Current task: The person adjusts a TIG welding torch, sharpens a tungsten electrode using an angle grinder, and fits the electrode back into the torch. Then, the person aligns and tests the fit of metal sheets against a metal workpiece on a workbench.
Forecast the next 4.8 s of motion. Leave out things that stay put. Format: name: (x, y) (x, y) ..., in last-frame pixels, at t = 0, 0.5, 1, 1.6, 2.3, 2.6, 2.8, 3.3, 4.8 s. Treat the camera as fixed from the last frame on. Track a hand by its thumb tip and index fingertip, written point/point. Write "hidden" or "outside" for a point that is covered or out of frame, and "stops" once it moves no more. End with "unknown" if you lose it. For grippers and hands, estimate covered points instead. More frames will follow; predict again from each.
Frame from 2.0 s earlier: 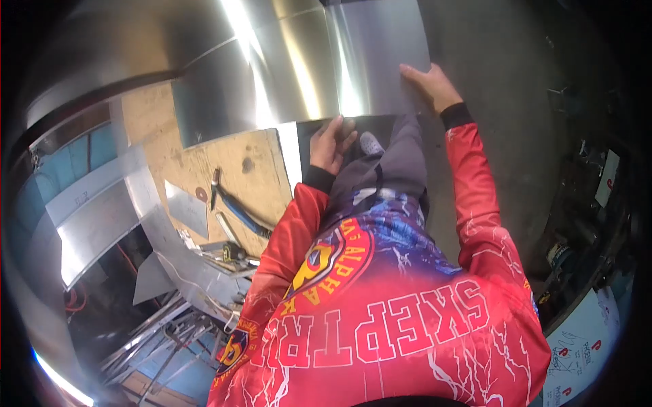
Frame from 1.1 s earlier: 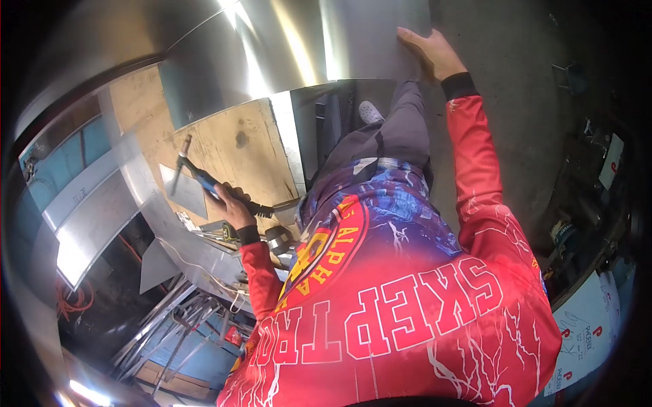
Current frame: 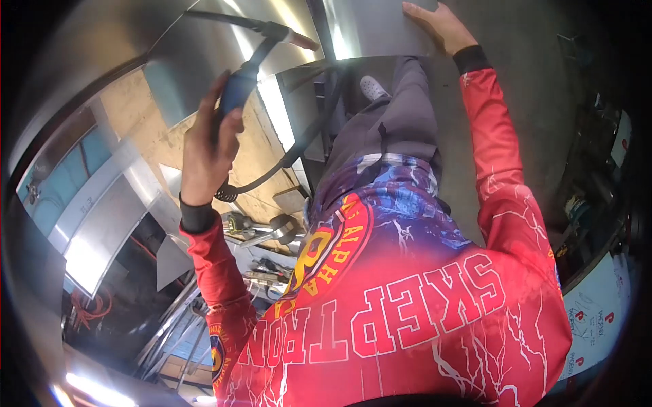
TIG welding torch with blue handle: (239, 86) (257, 76) (287, 75) (287, 65) (289, 63) (289, 63) (290, 62) (257, 96) (265, 113)
small rectangular stainless steel sheet: (379, 20) (371, 26) (372, 29) (371, 28) (371, 28) (371, 26) (371, 26) (370, 25) (370, 34)
left hand: (235, 113)/(221, 80) (291, 94)/(273, 89) (325, 65)/(310, 73) (327, 58)/(313, 65) (325, 58)/(311, 65) (323, 59)/(311, 65) (323, 60)/(312, 66) (274, 114)/(240, 96) (308, 99)/(292, 92)
right hand: (406, 5)/(406, 6) (401, 8)/(401, 0) (392, 3)/outside outside outside outside (400, 4)/outside outside (400, 41)/(407, 30)

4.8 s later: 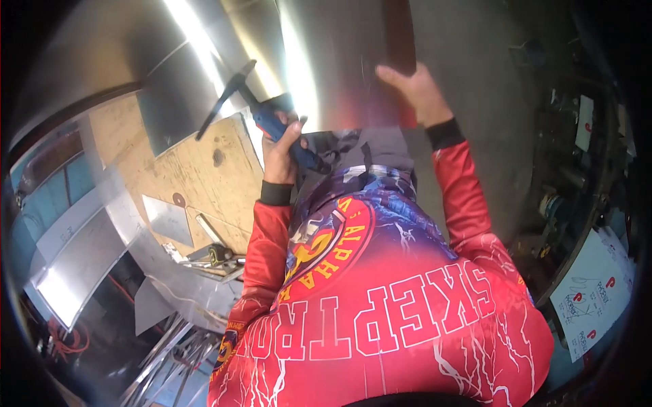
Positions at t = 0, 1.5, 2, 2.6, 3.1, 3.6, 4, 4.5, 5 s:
TIG welding torch with blue handle: (270, 122) (277, 171) (310, 135) (314, 131) (311, 121) (310, 126) stops
small rectangular stainless steel sheet: (351, 63) (298, 96) (336, 54) (333, 54) (334, 46) stops
left hand: (300, 119)/(285, 114) (272, 155)/(273, 153) (303, 118)/(303, 120) (307, 115)/(307, 117) (303, 104)/(304, 105) (305, 109)/(305, 110) (306, 105)/(306, 106) (308, 112)/(307, 116) (306, 109)/(303, 115)
right hand: (376, 67)/(380, 60) (268, 55)/(259, 46) (286, 22)/(281, 27) (271, 25)/(281, 31) (276, 20)/(283, 24) stops

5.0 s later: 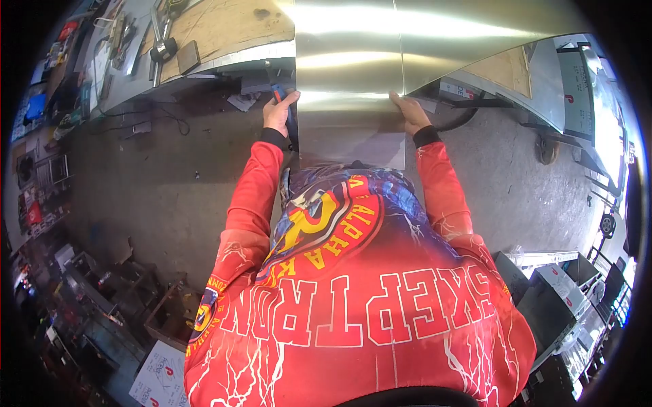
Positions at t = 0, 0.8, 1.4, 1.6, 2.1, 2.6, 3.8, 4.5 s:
TIG welding torch with blue handle: (279, 96) (223, 107) (260, 108) (258, 108) (260, 107) (259, 109) (256, 153) (354, 142)
small rectangular stainless steel sheet: (350, 130) (351, 130) (350, 130) (350, 129) (350, 129) (350, 129) (329, 152) (492, 179)
left hand: (297, 94)/(294, 91) (232, 114)/(215, 96) (263, 115)/(254, 98) (262, 115)/(253, 98) (262, 115)/(250, 94) (264, 117)/(248, 97) (258, 152)/(261, 157) (357, 155)/(350, 155)
right hand: (392, 91)/(387, 99) (391, 92)/(387, 99) (391, 91)/(387, 98) (391, 91)/(387, 98) (391, 91)/(386, 97) (390, 91)/(387, 97) (380, 120)/(366, 118) (504, 226)/(503, 210)

